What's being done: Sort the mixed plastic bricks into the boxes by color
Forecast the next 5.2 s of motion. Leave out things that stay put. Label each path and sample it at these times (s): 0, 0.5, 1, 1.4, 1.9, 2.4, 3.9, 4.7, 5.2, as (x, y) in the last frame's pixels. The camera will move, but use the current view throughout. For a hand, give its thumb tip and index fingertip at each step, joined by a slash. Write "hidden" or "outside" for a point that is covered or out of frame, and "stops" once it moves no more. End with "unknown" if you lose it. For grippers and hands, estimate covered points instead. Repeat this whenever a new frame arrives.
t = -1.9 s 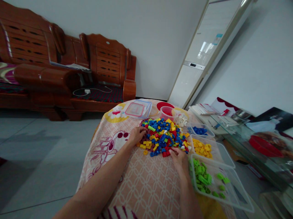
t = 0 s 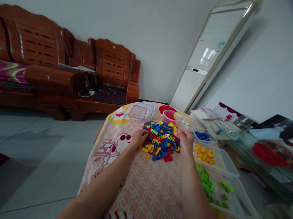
small red brick: hidden hidden hidden hidden hidden hidden hidden (169, 143) (176, 119)
right hand: (179, 129)/(180, 127) (173, 152)/(172, 152) (177, 150)/(176, 150) (175, 151)/(174, 150) (179, 125)/(178, 123) (171, 146)/(171, 145) (168, 141)/(164, 138) (168, 140)/(167, 137) (176, 123)/(179, 118)

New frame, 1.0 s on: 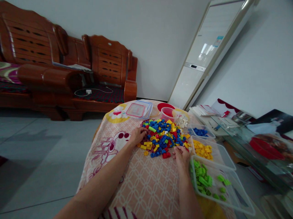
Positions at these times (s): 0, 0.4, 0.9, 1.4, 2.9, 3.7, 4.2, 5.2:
small red brick: hidden hidden hidden hidden hidden (167, 140) (174, 116) hidden
right hand: (176, 147)/(174, 147) (173, 148)/(173, 147) (177, 122)/(176, 120) (169, 143)/(169, 142) (166, 139)/(162, 135) (166, 138)/(165, 134) (174, 120)/(177, 115) (163, 131)/(164, 131)

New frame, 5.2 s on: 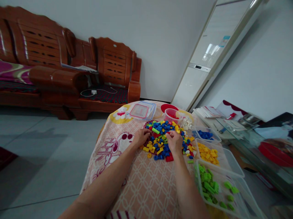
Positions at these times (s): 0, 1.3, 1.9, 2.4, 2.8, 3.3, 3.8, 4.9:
red brick: hidden (169, 154) (169, 154) (169, 154) (169, 154) (169, 154) (169, 153) (175, 147)
right hand: (167, 133)/(167, 132) (177, 152)/(173, 148) (171, 150)/(173, 147) (173, 148)/(174, 148) (176, 132)/(177, 132) (177, 145)/(175, 146) (171, 152)/(168, 152) (173, 146)/(174, 146)

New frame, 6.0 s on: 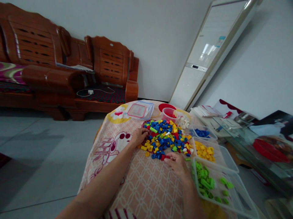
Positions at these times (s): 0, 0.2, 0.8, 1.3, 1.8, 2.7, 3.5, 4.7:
small red brick: (163, 158) (163, 158) (163, 158) (163, 158) (167, 155) (173, 130) hidden hidden
left hand: (146, 133)/(150, 133) (147, 133)/(150, 133) (146, 134)/(150, 133) (147, 134)/(150, 133) (146, 133)/(150, 133) (146, 134)/(150, 134) (146, 133)/(149, 132) (183, 157)/(185, 157)
right hand: (166, 159)/(165, 158) (171, 153)/(169, 154) (174, 128)/(174, 128) (167, 149)/(166, 153) (165, 157)/(164, 151) (173, 129)/(174, 126) (183, 172)/(179, 168) (197, 175)/(193, 179)

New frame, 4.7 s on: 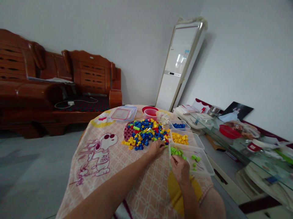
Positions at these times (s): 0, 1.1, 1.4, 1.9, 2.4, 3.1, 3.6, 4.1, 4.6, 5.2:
clear box of green bricks: (191, 161) (179, 158) stops
green brick: (153, 142) (153, 142) (153, 142) (153, 142) (153, 142) (159, 146) hidden hidden hidden hidden
left hand: (164, 147)/(165, 147) (155, 142)/(158, 138) (157, 140)/(157, 133) (150, 144)/(151, 138) (151, 141)/(152, 142) (160, 148)/(161, 144) (151, 143)/(153, 138) (147, 140)/(149, 137) (141, 138)/(144, 136) (143, 140)/(142, 140)
right hand: (172, 157)/(171, 161) (192, 151)/(191, 148) stops

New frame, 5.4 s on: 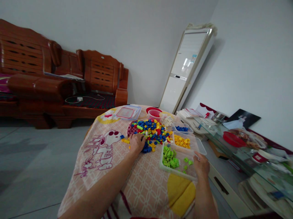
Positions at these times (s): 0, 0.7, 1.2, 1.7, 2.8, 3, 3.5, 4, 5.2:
small green brick: (144, 138) (167, 149) hidden hidden hidden hidden hidden hidden hidden
left hand: (145, 137)/(144, 137) (165, 156)/(169, 153) (152, 145)/(154, 144) (143, 137)/(145, 137) (149, 141)/(150, 141) (158, 143)/(160, 143) (162, 148)/(167, 144) (148, 138)/(150, 134) (145, 138)/(145, 138)

